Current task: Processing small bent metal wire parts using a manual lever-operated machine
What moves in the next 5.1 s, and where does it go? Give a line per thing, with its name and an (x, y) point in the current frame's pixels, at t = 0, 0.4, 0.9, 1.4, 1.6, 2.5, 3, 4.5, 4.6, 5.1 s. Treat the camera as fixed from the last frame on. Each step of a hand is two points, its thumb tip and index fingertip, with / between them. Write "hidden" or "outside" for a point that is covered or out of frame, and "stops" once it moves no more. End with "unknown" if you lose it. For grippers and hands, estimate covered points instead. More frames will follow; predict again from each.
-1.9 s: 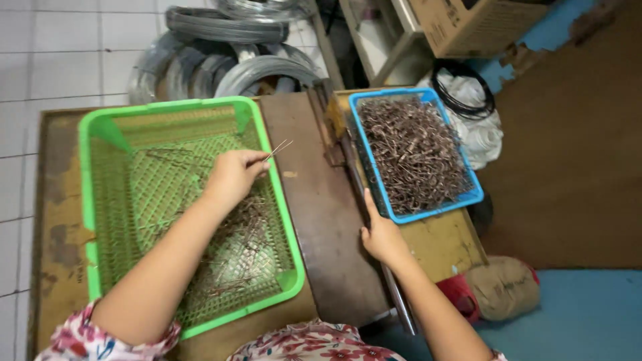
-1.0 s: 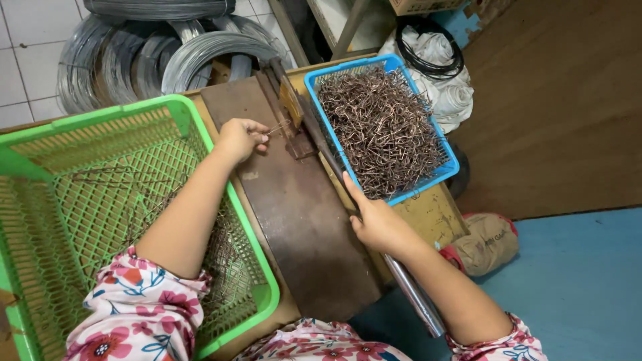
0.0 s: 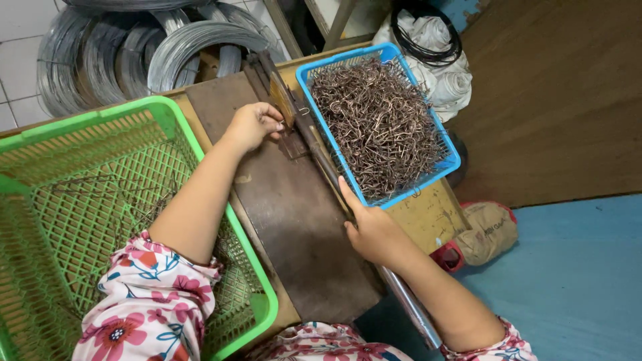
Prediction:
long metal lever handle: (343, 197) (339, 197) (340, 195) (346, 191) (344, 194) (338, 186) (337, 184) (345, 198) (347, 201) (339, 199)
bent copper wire piece: (293, 118) (293, 119) (292, 123) (292, 123) (292, 123) (292, 123) (292, 123) (287, 130) (287, 130) (278, 183)
left hand: (283, 128)/(284, 119) (282, 129)/(284, 120) (336, 140)/(334, 124) (390, 178)/(383, 138) (391, 179)/(383, 136) (384, 182)/(386, 133) (382, 183)/(385, 135) (281, 133)/(277, 127) (282, 135)/(278, 129) (269, 180)/(265, 180)
right hand: (348, 227)/(339, 181) (345, 228)/(337, 182) (342, 223)/(340, 180) (343, 220)/(346, 199) (348, 219)/(347, 201) (342, 215)/(342, 204) (340, 216)/(341, 205) (340, 233)/(342, 179) (340, 233)/(343, 178) (336, 235)/(341, 183)

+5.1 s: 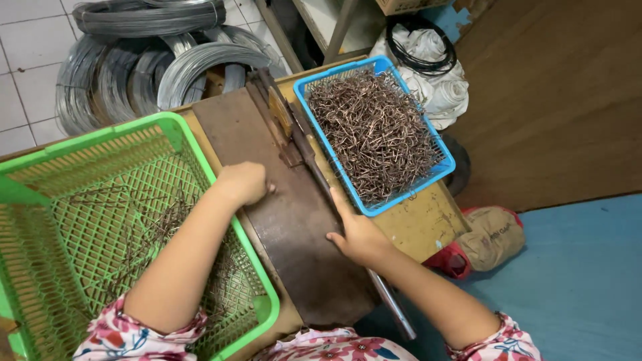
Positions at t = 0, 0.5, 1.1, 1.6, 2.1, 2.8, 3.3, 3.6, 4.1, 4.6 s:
long metal lever handle: (332, 203) (330, 199) (330, 202) (329, 188) (331, 186) (331, 191) stops
green plastic basket: (122, 244) (122, 244) (122, 244) (122, 244) (122, 244) (122, 244) (122, 244) (122, 244) (145, 243) (135, 243)
left hand: (267, 187)/(263, 188) (254, 146)/(224, 89) (270, 221)/(259, 178) (224, 283)/(170, 236) (210, 279)/(147, 260) (191, 255)/(170, 228) (160, 252)/(89, 274) (143, 279)/(94, 261) (82, 262)/(89, 252) (184, 228)/(172, 214)
right hand: (330, 238)/(334, 188) (328, 232)/(333, 191) (333, 229)/(334, 190) (336, 223)/(337, 182) (338, 220)/(339, 180) (336, 223)/(338, 184) stops

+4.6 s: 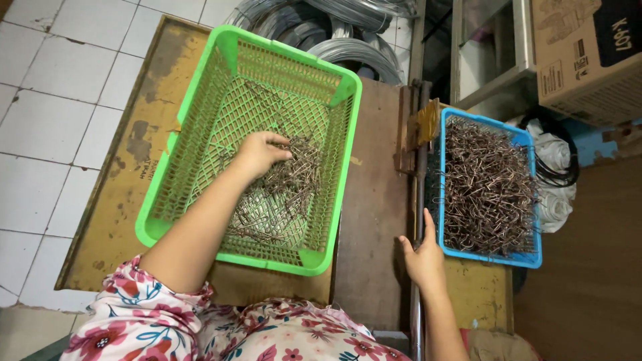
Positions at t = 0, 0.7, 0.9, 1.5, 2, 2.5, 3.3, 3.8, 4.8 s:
long metal lever handle: (418, 214) (420, 213) (419, 213) (419, 213) (419, 219) (425, 217) (436, 209) (439, 211) (428, 213)
bent copper wire piece: hidden (300, 156) (302, 137) (313, 150) (343, 120) (396, 128) (398, 134) (396, 138) (414, 139)
left hand: (291, 161)/(288, 146) (306, 160)/(302, 153) (297, 144)/(298, 138) (316, 159)/(319, 147) (338, 140)/(339, 123) (375, 124)/(372, 131) (377, 138)/(376, 135) (379, 138)/(380, 136) (393, 143)/(399, 137)
right hand: (402, 239)/(426, 210) (402, 239)/(426, 210) (402, 240)/(427, 211) (402, 239)/(425, 210) (403, 241)/(427, 210) (414, 243)/(430, 207) (427, 244)/(441, 206) (429, 243)/(441, 205) (416, 243)/(433, 206)

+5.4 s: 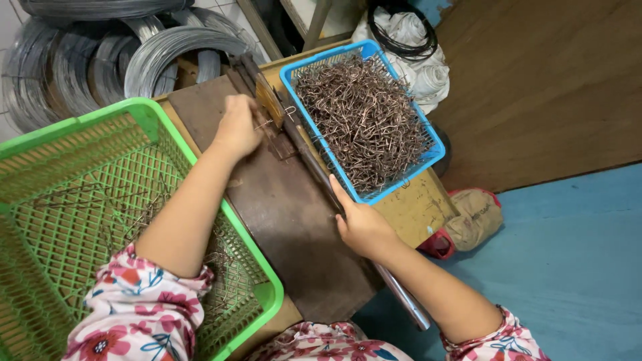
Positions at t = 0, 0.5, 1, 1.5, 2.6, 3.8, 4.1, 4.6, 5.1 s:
long metal lever handle: (330, 191) (332, 188) (330, 187) (331, 189) (327, 183) (325, 189) (326, 190) (348, 182) (326, 190)
bent copper wire piece: (278, 117) (278, 118) (278, 118) (278, 118) (278, 118) (267, 122) (266, 124) (282, 142) (262, 185)
left hand: (260, 134)/(254, 111) (383, 179)/(373, 143) (379, 178)/(371, 144) (381, 179)/(376, 131) (377, 178)/(372, 133) (261, 134)/(251, 112) (256, 127)/(254, 125) (266, 146)/(265, 142) (253, 178)/(247, 183)
right hand: (338, 222)/(330, 178) (338, 213)/(344, 210) (330, 217)/(343, 209) (329, 212)/(341, 212) (327, 213)/(341, 216) (334, 220)/(329, 182) (333, 222)/(328, 181) (351, 211)/(339, 161) (333, 220)/(329, 182)

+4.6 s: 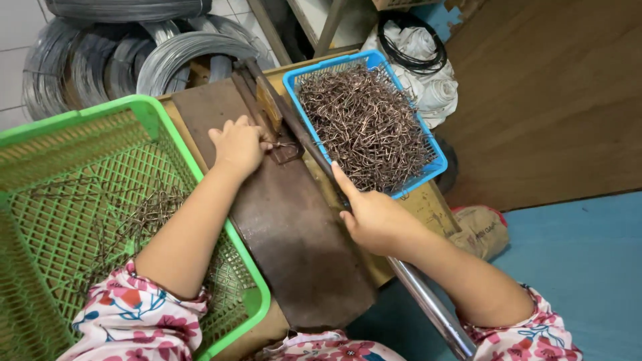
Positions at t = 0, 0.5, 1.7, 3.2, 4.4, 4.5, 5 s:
long metal lever handle: (342, 189) (321, 196) (325, 187) stops
bent copper wire piece: (280, 145) (255, 187) hidden hidden hidden hidden hidden
left hand: (265, 149)/(264, 145) (248, 180)/(242, 184) (243, 239)/(222, 202) (206, 248)/(189, 211) (172, 230)/(182, 216) (182, 228)/(187, 215) (157, 196)/(155, 185)
right hand: (343, 218)/(334, 167) (326, 227)/(325, 188) (328, 226)/(327, 183) (331, 220)/(330, 179) stops

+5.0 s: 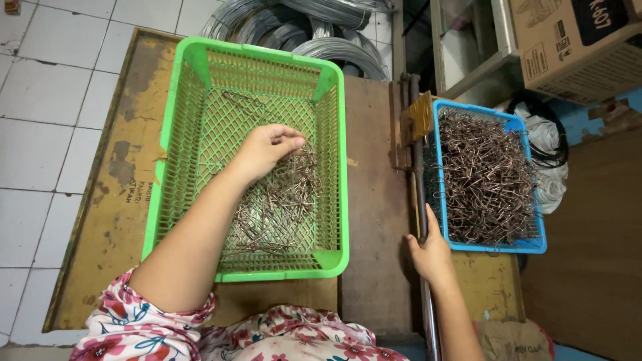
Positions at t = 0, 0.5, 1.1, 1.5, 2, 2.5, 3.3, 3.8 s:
left hand: (302, 141)/(302, 133) (292, 151)/(284, 127) (297, 155)/(307, 151) (302, 152)/(313, 143) (294, 150)/(312, 138) (299, 170)/(309, 146) (310, 147)/(316, 145) (304, 139)/(313, 137)

